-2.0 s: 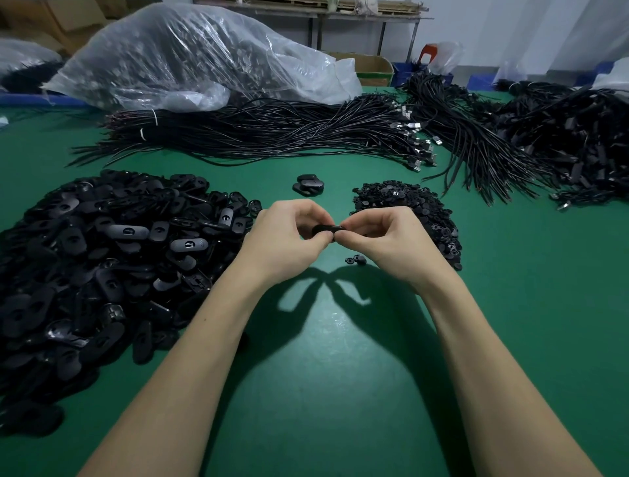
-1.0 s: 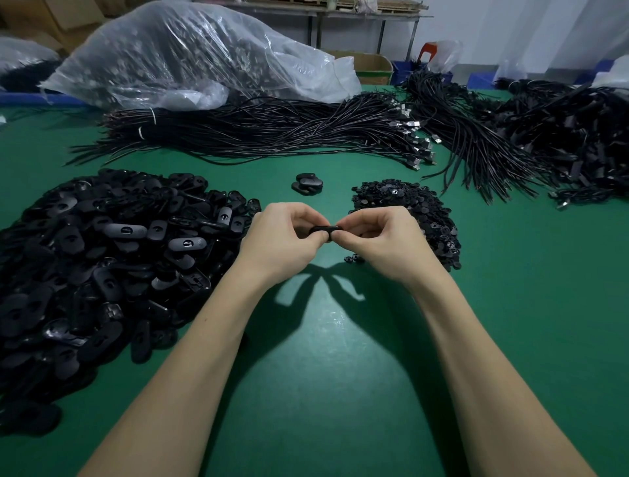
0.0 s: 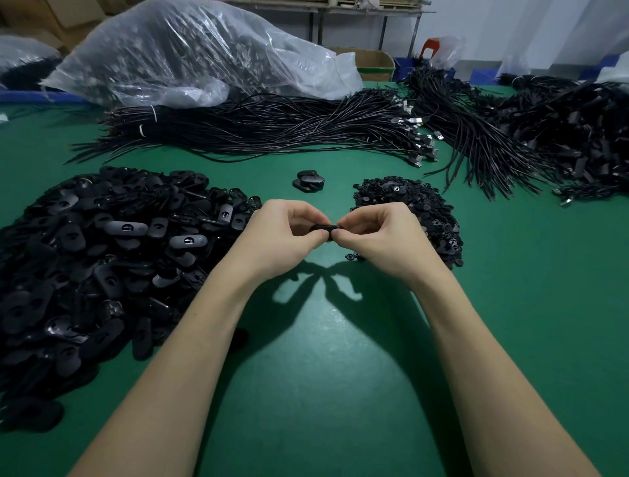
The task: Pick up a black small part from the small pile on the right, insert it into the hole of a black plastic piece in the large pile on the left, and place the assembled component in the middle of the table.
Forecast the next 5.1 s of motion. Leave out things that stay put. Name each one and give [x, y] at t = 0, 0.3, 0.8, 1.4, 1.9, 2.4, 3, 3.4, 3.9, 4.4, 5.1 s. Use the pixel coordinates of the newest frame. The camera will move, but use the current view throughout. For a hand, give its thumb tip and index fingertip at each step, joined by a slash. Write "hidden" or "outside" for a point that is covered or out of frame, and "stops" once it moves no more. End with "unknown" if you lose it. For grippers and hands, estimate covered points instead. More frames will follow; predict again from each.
black oval plastic piece: [325, 229] [323, 231] [319, 222] [304, 216] [293, 182] stops
black oval plastic piece: hidden hidden hidden hidden hidden hidden [217, 206] [280, 198] [264, 201] [264, 201] [281, 202]
left hand: [327, 232]/[331, 228] [326, 231]/[329, 230] [317, 221]/[321, 213] [301, 216]/[299, 211] [314, 233]/[306, 235] [303, 239]/[297, 243] [302, 239]/[299, 239] [316, 238]/[308, 239] [313, 232]/[300, 222] [316, 238]/[301, 225] [316, 236]/[300, 224]
right hand: [333, 232]/[336, 232] [329, 235]/[334, 238] [326, 239]/[323, 214] [309, 206]/[306, 204] [307, 172]/[304, 171] [235, 219]/[244, 208] [222, 200]/[223, 199] [272, 165]/[269, 171] [287, 175]/[265, 174] [282, 181]/[269, 185] [284, 194]/[283, 197]

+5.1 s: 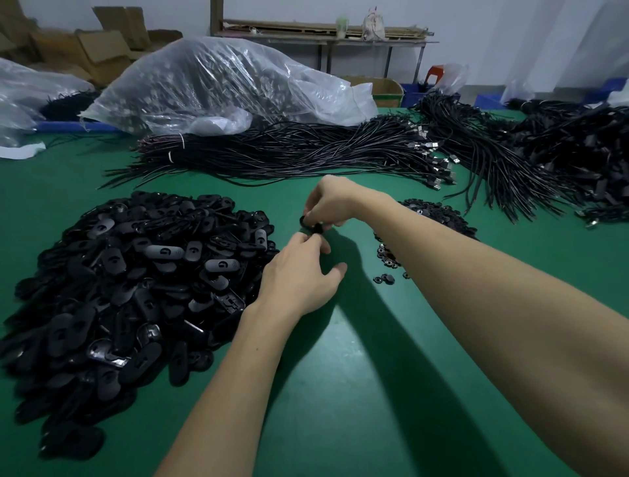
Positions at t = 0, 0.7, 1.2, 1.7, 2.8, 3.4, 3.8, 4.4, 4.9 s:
black oval plastic piece: [312, 226] [372, 254] [374, 264] [359, 262] [372, 241] [365, 242] [365, 243] [366, 245] [372, 248]
left hand: [344, 259]/[326, 246] [360, 255]/[356, 253] [359, 258]/[358, 247] [341, 250]/[343, 252] [346, 243]/[345, 243] [346, 242]/[343, 244] [347, 243]/[345, 247] [349, 246]/[346, 250] [355, 247]/[361, 249]
right hand: [310, 217]/[308, 220] [367, 256]/[365, 250] [367, 258]/[364, 243] [423, 254]/[416, 249] [382, 237]/[378, 233] [371, 238]/[370, 236] [364, 236]/[364, 235] [363, 240]/[367, 234] [362, 250]/[361, 243]

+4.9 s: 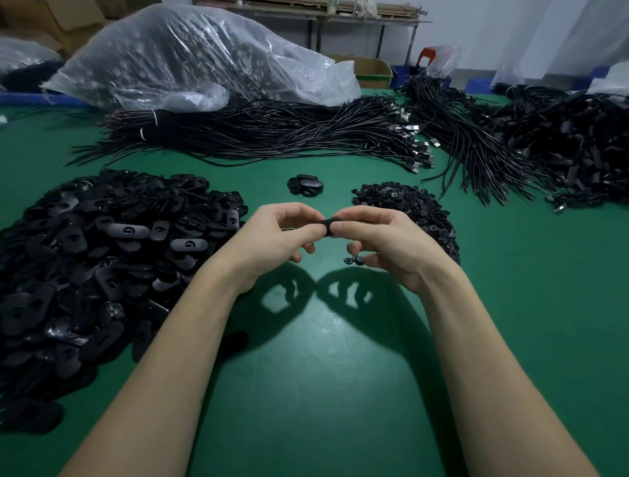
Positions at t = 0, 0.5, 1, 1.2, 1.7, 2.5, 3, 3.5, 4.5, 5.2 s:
black oval plastic piece: [329, 226] [327, 230] [325, 230] [324, 231] [322, 230] [319, 226] [327, 215] [310, 172] [305, 177] [305, 177]
black oval plastic piece: [233, 219] [233, 219] [233, 219] [233, 219] [233, 219] [233, 219] [233, 219] [233, 219] [230, 217] [327, 217]
left hand: [324, 228]/[329, 229] [320, 232]/[326, 231] [317, 231]/[324, 230] [318, 231]/[324, 231] [319, 231]/[321, 229] [318, 225]/[317, 224] [301, 214]/[297, 217] [313, 233]/[305, 237] [304, 236]/[301, 238] [314, 234]/[312, 235]
right hand: [330, 230]/[330, 224] [332, 227]/[336, 227] [326, 227]/[333, 226] [327, 228]/[335, 228] [324, 229]/[331, 230] [323, 228]/[328, 223] [333, 222]/[333, 210] [314, 169]/[317, 161] [230, 214]/[239, 211] [333, 210]/[320, 204]

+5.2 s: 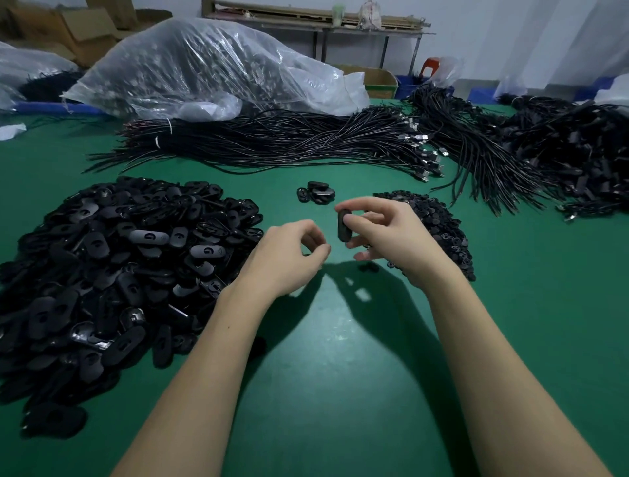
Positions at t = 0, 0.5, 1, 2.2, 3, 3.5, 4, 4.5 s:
black oval plastic piece: [344, 225] [344, 239] [338, 242] [338, 231] stops
small black button insert: hidden hidden hidden [357, 225] [352, 225] [343, 229] hidden hidden
left hand: [329, 241]/[327, 242] [342, 247]/[346, 230] [333, 249]/[339, 235] [343, 238]/[334, 226] stops
right hand: [348, 219]/[336, 212] [348, 231]/[351, 221] [412, 234]/[405, 231] [357, 228]/[362, 227] [354, 231]/[351, 225] [350, 232]/[347, 228] [343, 231]/[343, 231] [339, 232]/[344, 227]

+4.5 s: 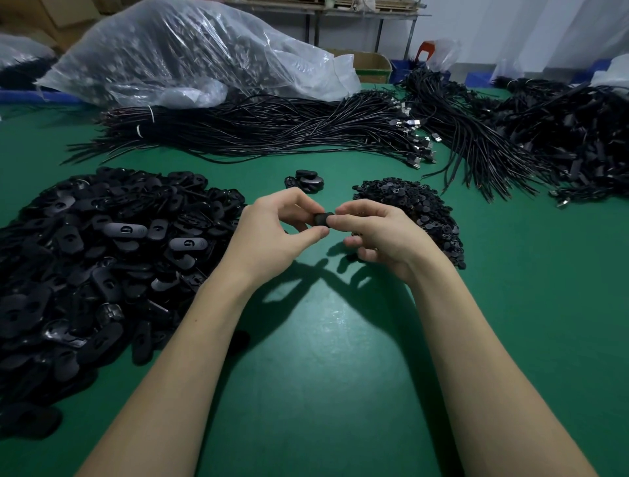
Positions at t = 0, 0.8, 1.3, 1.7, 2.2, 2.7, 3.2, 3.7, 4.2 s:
black oval plastic piece: [324, 219] [322, 216] [320, 216] [316, 214] [314, 217] [314, 219] [313, 218] [309, 219] [317, 228]
left hand: [328, 229]/[321, 218] [316, 213]/[317, 212] [316, 214]/[317, 213] [317, 216]/[316, 211] [316, 217]/[314, 214] [315, 221]/[313, 220] [310, 220]/[312, 218] [309, 222]/[309, 219] [311, 220]/[307, 211]
right hand: [325, 222]/[330, 216] [326, 216]/[330, 213] [325, 217]/[330, 215] [322, 215]/[328, 215] [321, 218]/[327, 217] [319, 223]/[325, 221] [319, 220]/[324, 220] [314, 225]/[321, 224] [318, 234]/[317, 219]

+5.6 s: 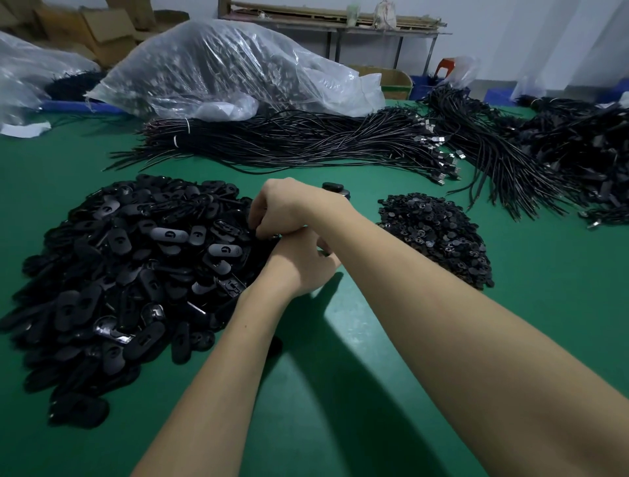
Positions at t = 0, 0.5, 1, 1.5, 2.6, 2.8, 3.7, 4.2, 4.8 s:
black oval plastic piece: [255, 231] [266, 214] [355, 240] [353, 247] [353, 253] [358, 253] [353, 234] stops
left hand: [327, 247]/[327, 245] [339, 247]/[336, 248] [354, 250]/[342, 229] [353, 255]/[345, 243] [359, 240]/[353, 238] [341, 242]/[349, 240] [339, 237]/[344, 231] [341, 237]/[347, 230] [341, 239]/[348, 233]
right hand: [260, 228]/[248, 228] [265, 211]/[271, 208] [359, 235]/[352, 232] [394, 220]/[388, 217] [362, 243]/[360, 243] [355, 243]/[354, 242] [366, 232]/[364, 226] [359, 230]/[360, 230] [354, 236]/[358, 233]

